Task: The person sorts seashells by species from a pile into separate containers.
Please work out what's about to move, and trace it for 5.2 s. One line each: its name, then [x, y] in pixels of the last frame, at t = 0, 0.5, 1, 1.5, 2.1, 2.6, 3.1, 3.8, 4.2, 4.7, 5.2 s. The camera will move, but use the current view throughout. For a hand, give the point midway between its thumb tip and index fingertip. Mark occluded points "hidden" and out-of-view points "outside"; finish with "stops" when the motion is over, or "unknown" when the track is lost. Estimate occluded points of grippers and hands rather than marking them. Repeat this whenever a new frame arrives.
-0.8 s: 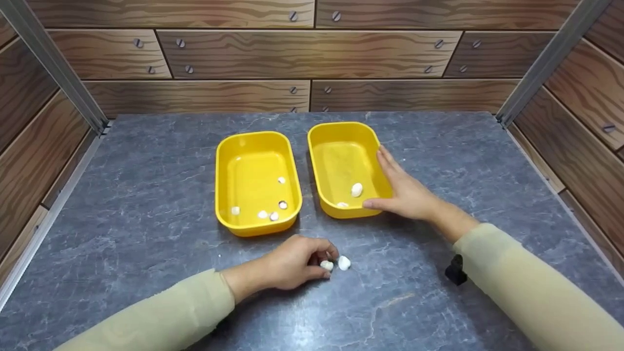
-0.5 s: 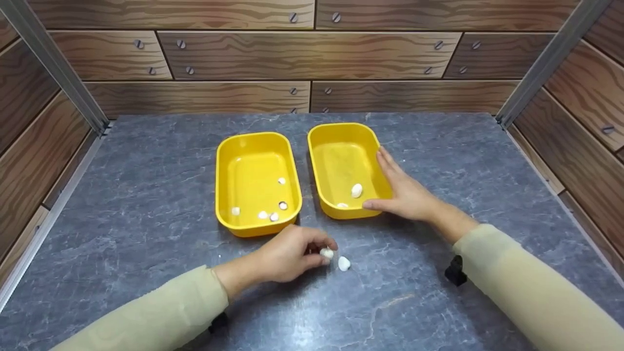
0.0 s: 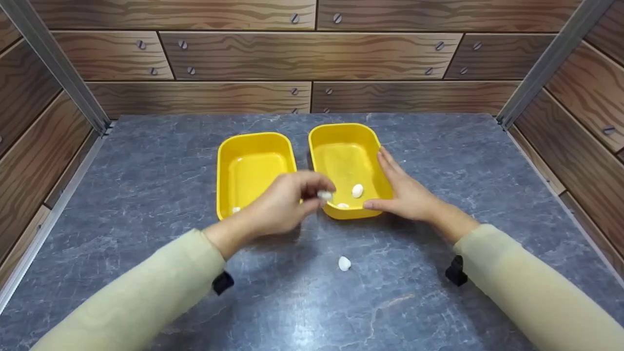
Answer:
small cream cowrie shell: [325, 195] [327, 156] [336, 149] [354, 179] stops
left hand: [340, 203] [340, 163] [348, 156] [350, 157] [364, 185] [372, 242] [360, 271] [353, 267] stops

